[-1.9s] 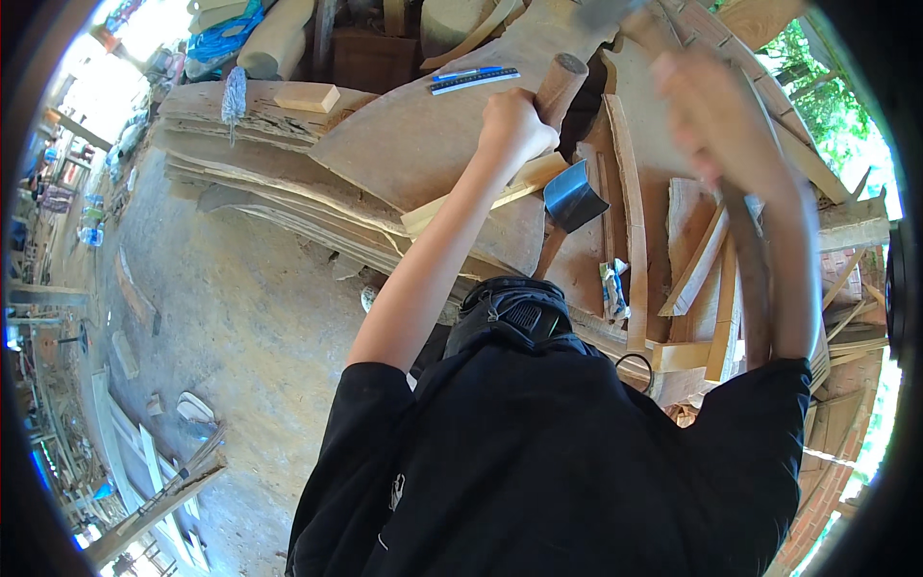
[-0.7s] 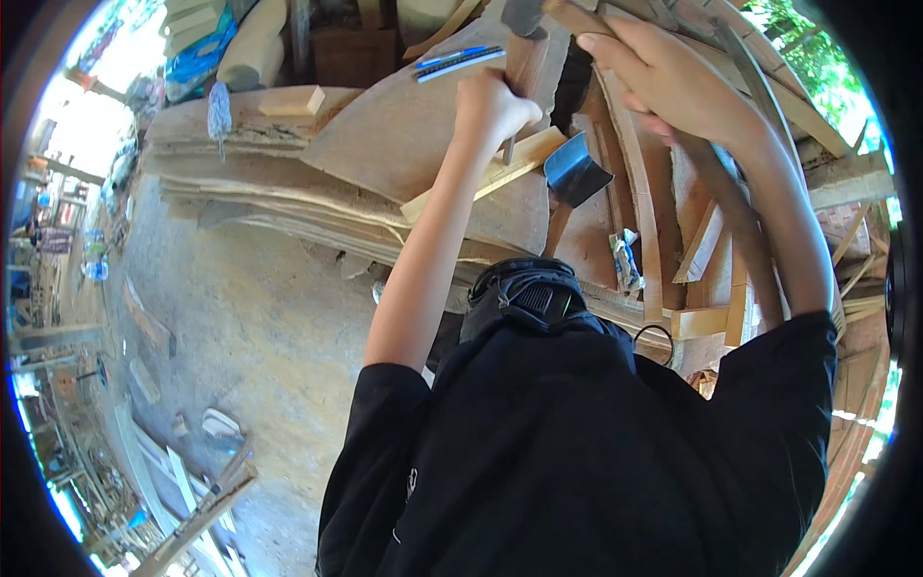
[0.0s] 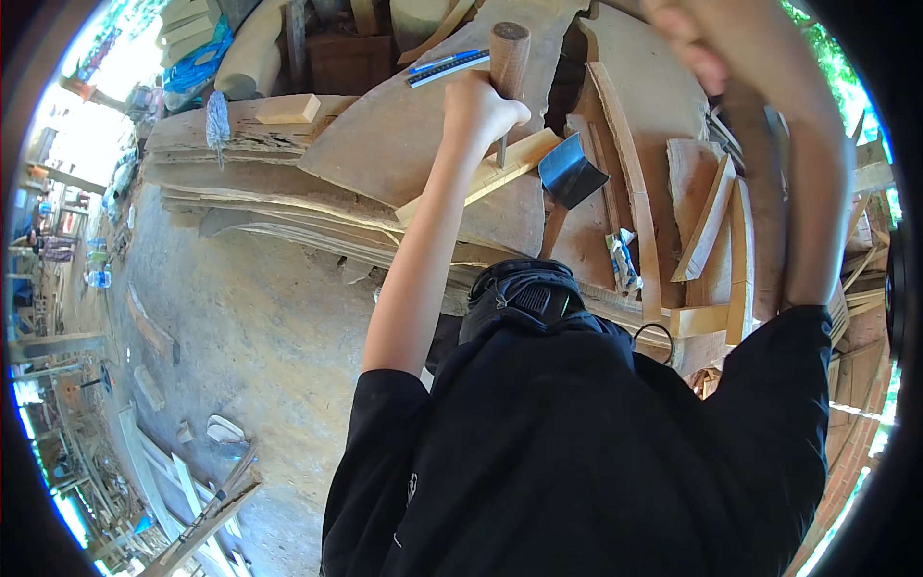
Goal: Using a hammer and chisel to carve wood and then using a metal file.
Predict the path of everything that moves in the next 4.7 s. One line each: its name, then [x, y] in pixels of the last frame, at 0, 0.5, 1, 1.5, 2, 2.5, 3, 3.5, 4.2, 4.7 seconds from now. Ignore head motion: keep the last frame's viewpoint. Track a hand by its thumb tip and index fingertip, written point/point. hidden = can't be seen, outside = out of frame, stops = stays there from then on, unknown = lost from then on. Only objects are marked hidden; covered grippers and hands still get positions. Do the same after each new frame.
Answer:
wooden-handled chisel: [506, 89] [495, 98] [485, 98] [468, 104] [378, 132] [414, 204] [424, 206] [445, 207] [481, 96] [528, 103]
long-handled hammer: [728, 94] [651, 127] [644, 119] [588, 224] [566, 205] [552, 199] [552, 199] [558, 199] [578, 227] [580, 226]
left hand: [522, 114]/[508, 103] [506, 118]/[491, 109] [505, 121]/[496, 107] [490, 121]/[480, 107] [383, 134]/[369, 118] [426, 220]/[401, 200] [436, 223]/[412, 204] [453, 221]/[442, 201] [498, 115]/[482, 103] [527, 126]/[513, 112]
right hand: outside [556, 42]/[575, 64] [574, 39]/[585, 67] [541, 161]/[551, 175] [535, 166]/[546, 175] [532, 171]/[545, 180] [533, 173]/[546, 181] [535, 172]/[548, 180] [540, 169]/[551, 183] [543, 166]/[555, 183]

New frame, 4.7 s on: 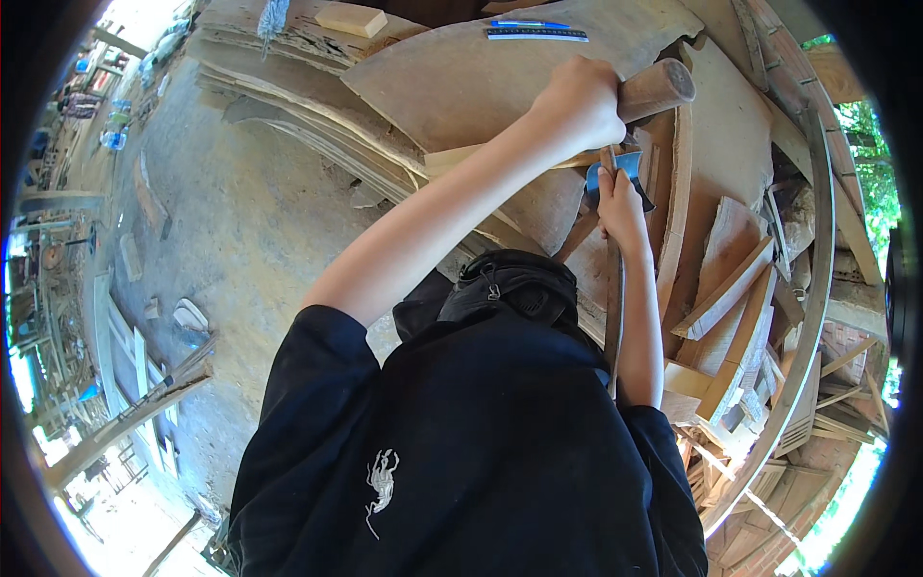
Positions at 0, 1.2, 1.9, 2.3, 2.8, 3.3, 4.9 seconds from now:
wooden-handled chisel: [620, 105] [613, 82] [607, 77] [617, 79] [605, 73] [619, 83] [607, 82]
long-handled hammer: [613, 245] [613, 245] [614, 245] [644, 241] [782, 197] [848, 179] [753, 209]
left hand: [610, 127]/[601, 107] [601, 116]/[595, 91] [599, 110]/[585, 88] [608, 113]/[595, 88] [598, 108]/[585, 85] [625, 117]/[604, 99] [624, 107]/[610, 91]
right hand: [603, 171]/[607, 192] [604, 171]/[609, 192] [604, 170]/[608, 189] [636, 156]/[632, 180] [742, 80]/[743, 124] [815, 51]/[808, 99] [762, 90]/[751, 115]

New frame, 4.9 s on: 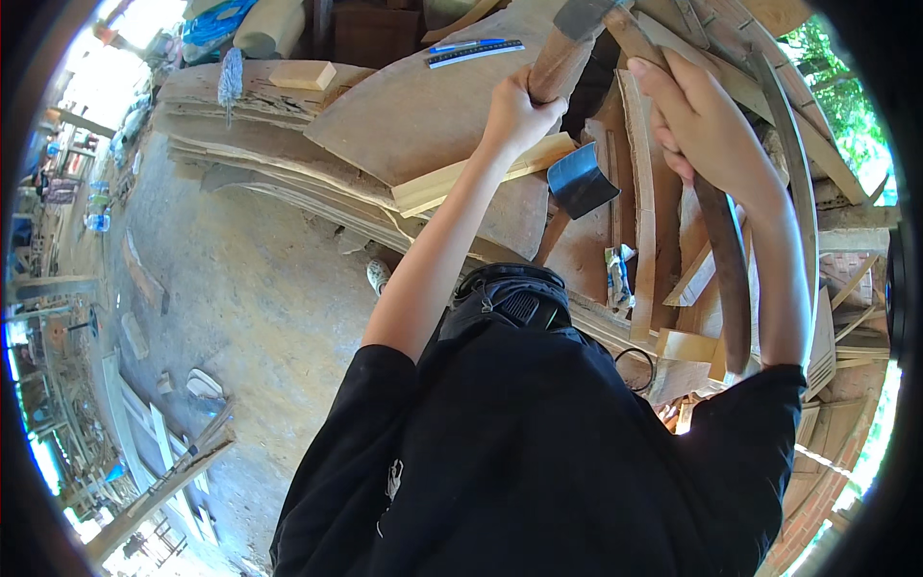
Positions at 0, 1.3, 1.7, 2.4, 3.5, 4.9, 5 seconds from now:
wooden-handled chisel: [545, 84] [543, 108] [567, 109] [440, 114] [423, 125] [432, 59] [437, 60]
long-handled hammer: [695, 166] [646, 200] [727, 205] [609, 247] [672, 229] [716, 250] [716, 250]
left hand: [566, 103]/[551, 91] [549, 128]/[544, 117] [562, 129]/[549, 123] [475, 103]/[453, 105] [379, 119]/[402, 131] [438, 47]/[447, 33] [440, 59]/[443, 53]
right hand: [671, 49]/[674, 76] [588, 126]/[594, 148] [734, 149]/[711, 169] [570, 171]/[578, 182] [665, 169]/[673, 170] [603, 289]/[625, 269] [604, 293]/[626, 272]

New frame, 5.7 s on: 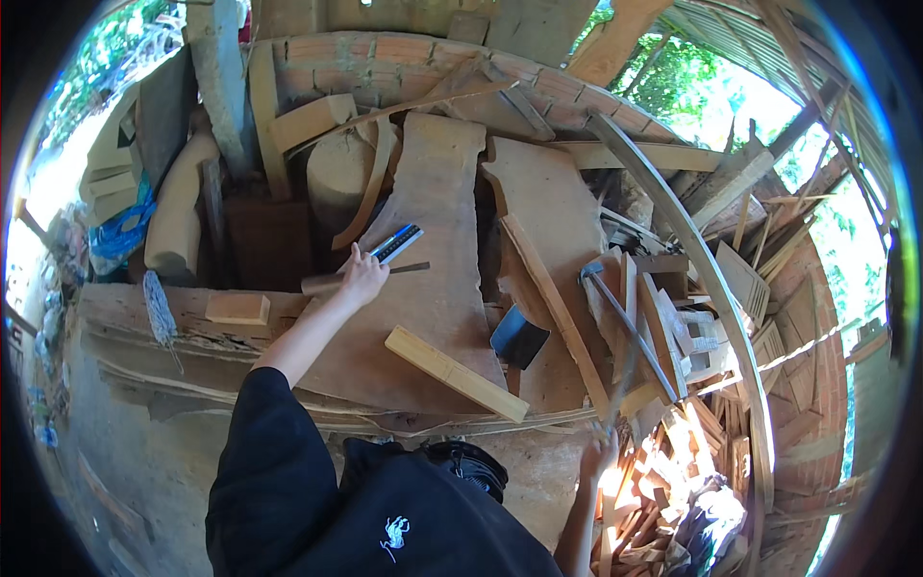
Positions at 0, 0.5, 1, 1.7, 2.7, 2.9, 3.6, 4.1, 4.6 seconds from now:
wooden-handled chisel: [363, 276] [391, 257] [375, 255] [369, 276] stops
curved light wood piece: [456, 374] [456, 374] [456, 374] [467, 380] [452, 353] stops
long metal file: [619, 397] [613, 501] [600, 441] [585, 435] [465, 379] [465, 381] [457, 354] [456, 363] [459, 370]
short metal ruler: [397, 248] [398, 253] [401, 244] [380, 275] stops
left hand: [379, 273]/[380, 272] [423, 270]/[410, 244] [400, 268]/[379, 239] [440, 360]/[446, 320] [443, 373]/[425, 340] [447, 364]/[428, 347] [430, 337]/[422, 344] stops
right hand: [597, 442]/[602, 432] [572, 531]/[573, 531] [571, 489]/[570, 487] [556, 500]/[556, 493] [475, 436]/[480, 444] [474, 437]/[479, 446] [463, 420]/[469, 422] [462, 426]/[470, 426] [466, 430]/[472, 431]

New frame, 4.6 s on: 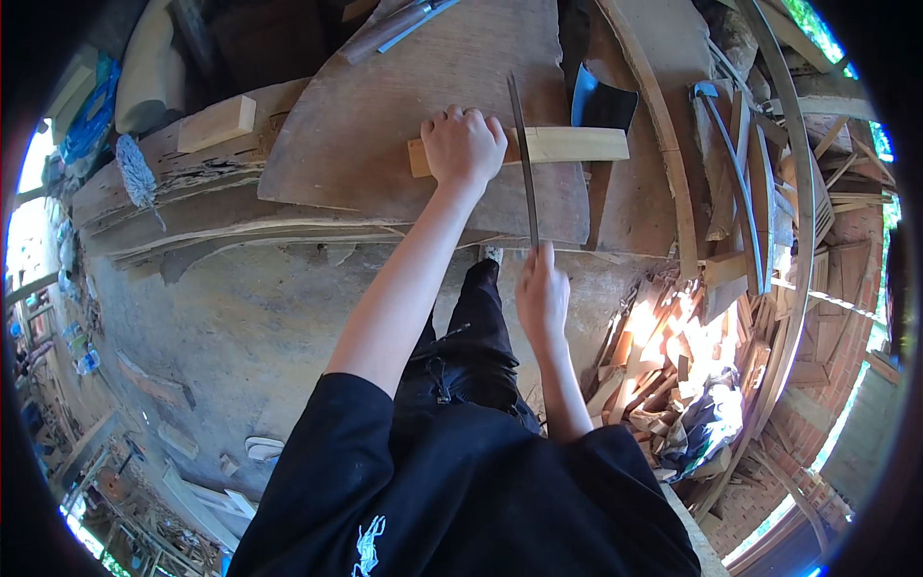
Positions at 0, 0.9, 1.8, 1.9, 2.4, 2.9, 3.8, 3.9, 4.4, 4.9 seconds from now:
long metal file: [526, 169] [534, 158] [533, 153] [533, 164] [535, 175] [540, 200] [545, 213] [546, 216] [555, 231] [556, 228]
right hand: [528, 257]/[536, 259] [530, 245]/[535, 253] [523, 245]/[529, 247] [525, 256]/[532, 258] [533, 264]/[538, 269] [537, 287]/[542, 291] [545, 306]/[550, 314] [546, 311]/[550, 319] [556, 321]/[560, 328] [557, 325]/[564, 330]

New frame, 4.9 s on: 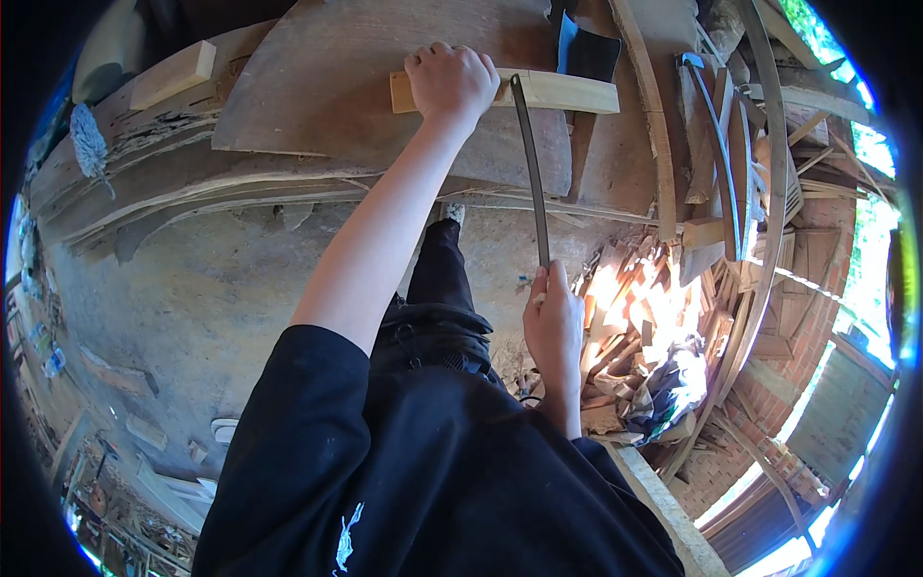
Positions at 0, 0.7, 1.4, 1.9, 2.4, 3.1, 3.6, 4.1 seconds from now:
long metal file: [535, 177] [539, 174] [535, 178] [535, 184] [529, 182] [523, 182] [528, 213] [522, 156]
right hand: [536, 280]/[543, 284] [540, 276]/[546, 284] [538, 281]/[543, 288] [536, 288]/[543, 291] [531, 284]/[537, 288] [523, 294]/[532, 290] [530, 306]/[537, 307] [518, 248]/[520, 259]

